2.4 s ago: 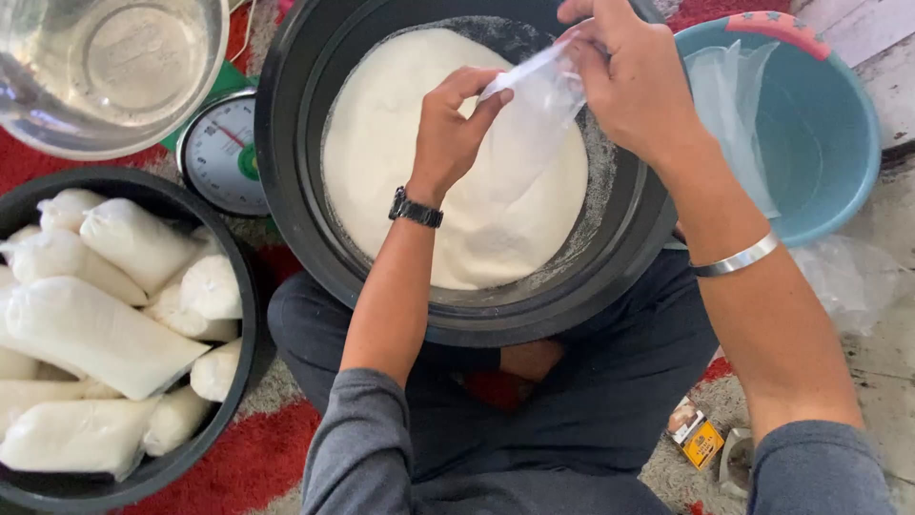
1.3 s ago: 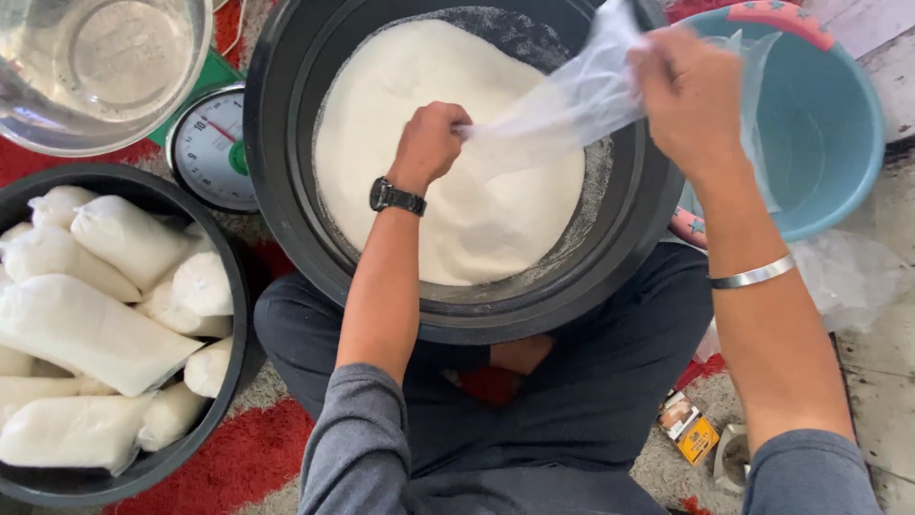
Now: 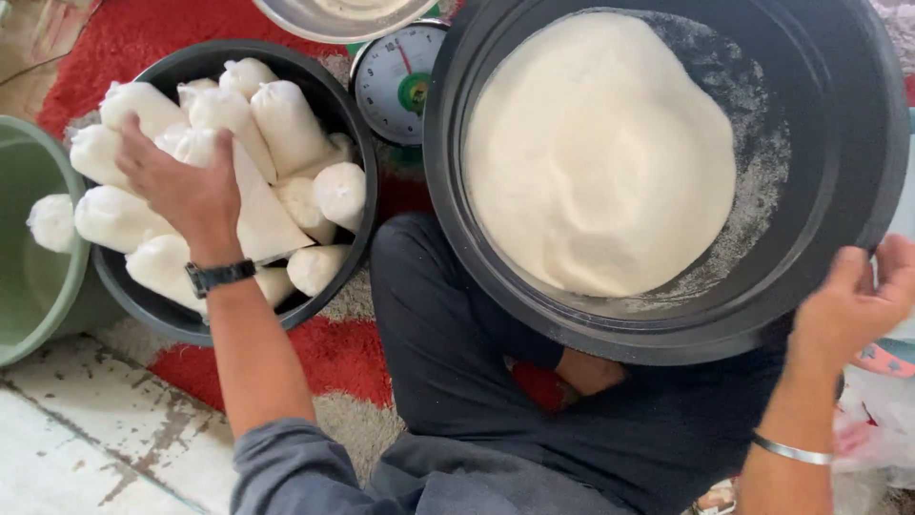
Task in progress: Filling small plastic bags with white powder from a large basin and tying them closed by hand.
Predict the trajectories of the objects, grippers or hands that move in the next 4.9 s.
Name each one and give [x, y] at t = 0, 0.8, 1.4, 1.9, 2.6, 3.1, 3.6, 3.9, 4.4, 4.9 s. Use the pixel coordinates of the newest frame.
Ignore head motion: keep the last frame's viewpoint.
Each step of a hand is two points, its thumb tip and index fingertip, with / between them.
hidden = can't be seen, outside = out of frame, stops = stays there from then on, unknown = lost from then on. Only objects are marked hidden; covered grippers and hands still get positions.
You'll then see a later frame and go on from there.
plastic bag of white powder: [240, 200] [443, 122] [635, 177] [623, 184] [619, 187] [617, 187] [619, 188] [617, 188] stops
left hand: [225, 132]/[132, 113] [504, 177]/[410, 72] [630, 183]/[644, 151] [621, 161]/[627, 156] [612, 179]/[618, 174] [600, 183]/[611, 182] [607, 179]/[610, 182] [602, 188]/[609, 186] stops
right hand: [851, 257]/[894, 237] [659, 235]/[738, 141] [588, 216]/[642, 148] [581, 217]/[626, 150] [580, 219]/[618, 156] [581, 221]/[615, 158] stops

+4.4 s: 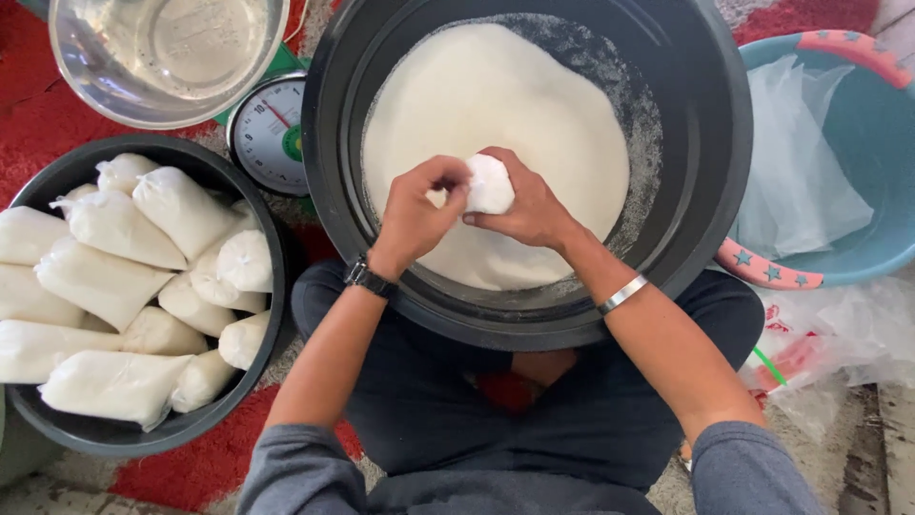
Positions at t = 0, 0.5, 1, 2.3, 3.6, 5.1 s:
left hand: [463, 189]/[470, 180] [465, 186]/[470, 181] [473, 186]/[473, 184] [472, 177]/[477, 177] [474, 183]/[491, 179] [490, 209]/[477, 186]
right hand: [464, 224]/[476, 154] [466, 226]/[478, 158] [466, 225]/[478, 158] [496, 192]/[498, 191] [497, 189]/[497, 189] [506, 183]/[509, 179]

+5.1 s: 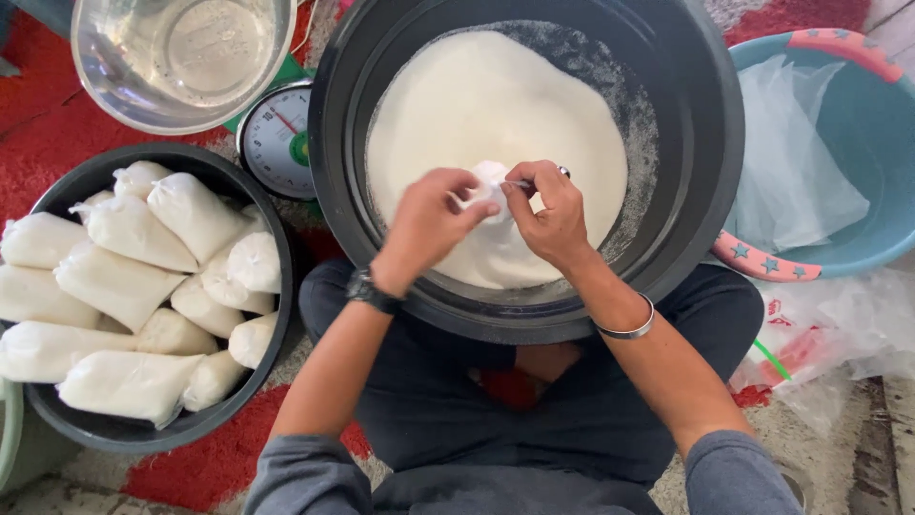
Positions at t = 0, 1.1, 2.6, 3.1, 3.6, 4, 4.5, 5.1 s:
plastic bag of white powder: [489, 192] [488, 199] [479, 208] [487, 216] [477, 216] [484, 220] [475, 214] [475, 215]
left hand: [491, 207]/[477, 185] [488, 192]/[479, 185] [474, 197]/[478, 196] [470, 199]/[474, 194] [466, 214]/[468, 212] [468, 207]/[468, 203] [461, 217]/[463, 215] [469, 220]/[469, 213]
right hand: [505, 181]/[508, 177] [491, 184]/[491, 180] [486, 196]/[481, 189] [485, 197]/[482, 196] stops

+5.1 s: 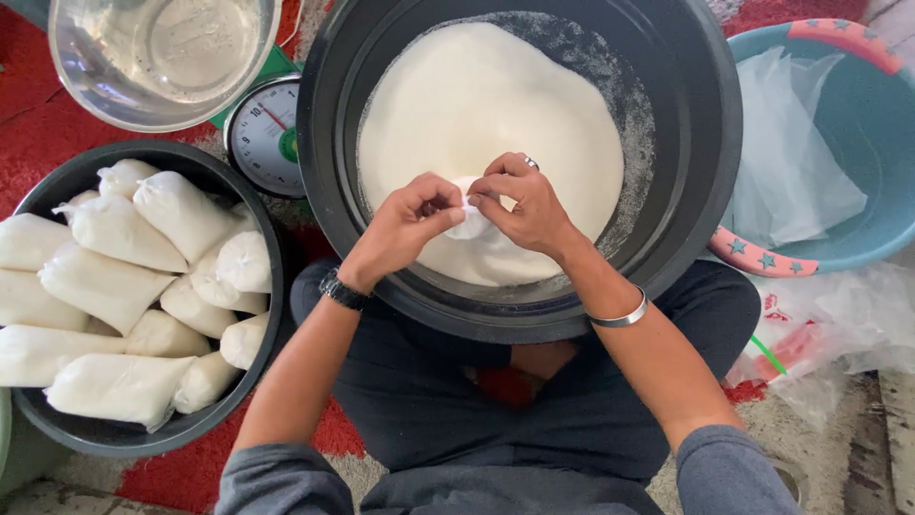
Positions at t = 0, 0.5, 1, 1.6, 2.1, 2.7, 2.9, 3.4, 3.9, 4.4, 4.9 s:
plastic bag of white powder: [467, 212] [467, 207] [469, 202] [487, 197] [488, 196] [494, 196] [494, 193] [493, 195] [489, 188] [497, 166] [536, 125]
left hand: [462, 217]/[461, 210] [458, 213]/[460, 203] [462, 222]/[470, 213] [472, 208]/[470, 204] [495, 224]/[488, 215] [491, 202]/[491, 197] [486, 186]/[486, 185] [496, 190]/[483, 179] [508, 230]/[487, 166] [496, 156]/[512, 133] [475, 63]/[493, 49]
right hand: [474, 198]/[470, 195] [479, 195]/[474, 187] [480, 200]/[468, 192] [493, 165]/[490, 162] [499, 158]/[499, 161] [502, 160]/[501, 162] [502, 163]/[508, 154] [510, 173]/[504, 180] [526, 155]/[527, 156] [556, 155]/[546, 157] [617, 127]/[559, 129]

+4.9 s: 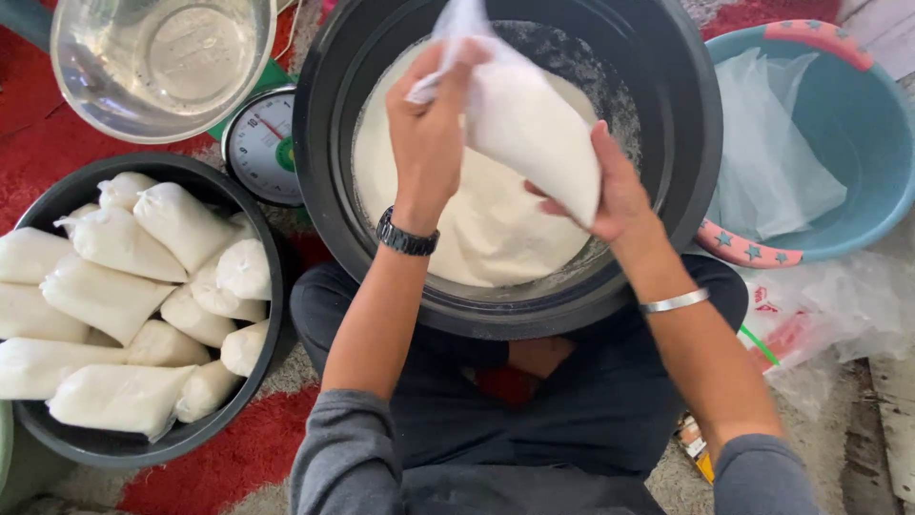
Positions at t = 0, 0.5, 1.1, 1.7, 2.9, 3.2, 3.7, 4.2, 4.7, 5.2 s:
plastic bag of white powder: [526, 126] [549, 109] [529, 119] [523, 118] [520, 151] [517, 151] [510, 138] [525, 130] [536, 122] [538, 110]
left hand: [466, 65]/[483, 52] [450, 125]/[471, 119] [486, 135]/[500, 141] [516, 137]/[505, 100] [495, 132]/[500, 113] [489, 124]/[486, 108] [471, 119]/[473, 101] [488, 128]/[488, 113] [488, 128]/[496, 111] [498, 133]/[493, 103]
right hand: [603, 126]/[548, 131] [550, 108]/[594, 61] [537, 96]/[546, 57] [507, 83]/[539, 74] [505, 103]/[506, 96] [543, 120]/[550, 106] [526, 87]/[519, 80] [541, 41]/[534, 31] [557, 46]/[557, 46] [586, 26]/[569, 12]

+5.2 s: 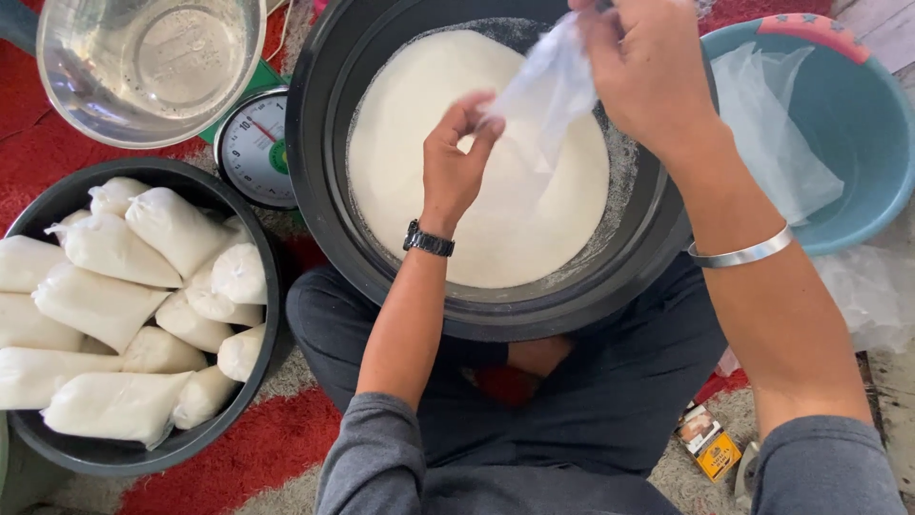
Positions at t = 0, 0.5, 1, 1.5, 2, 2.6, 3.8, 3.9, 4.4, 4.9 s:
plastic bag of white powder: [543, 100] [538, 96] [533, 102] [560, 89] [759, 137] [751, 139] stops
plastic bag of white powder: [239, 273] [239, 273] [239, 273] [239, 273] [239, 273] [239, 273] [172, 262] [137, 259] [447, 157] [471, 166]
left hand: [499, 127]/[494, 96] [493, 130]/[498, 116] [494, 145]/[485, 96] [499, 138]/[493, 102] [500, 132]/[505, 118] [354, 151]/[333, 109] [181, 277]/[124, 231] [154, 283]/[90, 224] [442, 173]/[432, 112] [446, 161]/[458, 152]
right hand: [590, 16]/[574, 1] [559, 53]/[578, 52] [607, 54]/[570, 30] [633, 61]/[625, 42] [793, 161]/[802, 167] [678, 124]/[675, 117] [581, 171]/[584, 154] [579, 170]/[583, 149] [428, 210]/[449, 108] [451, 200]/[466, 135]

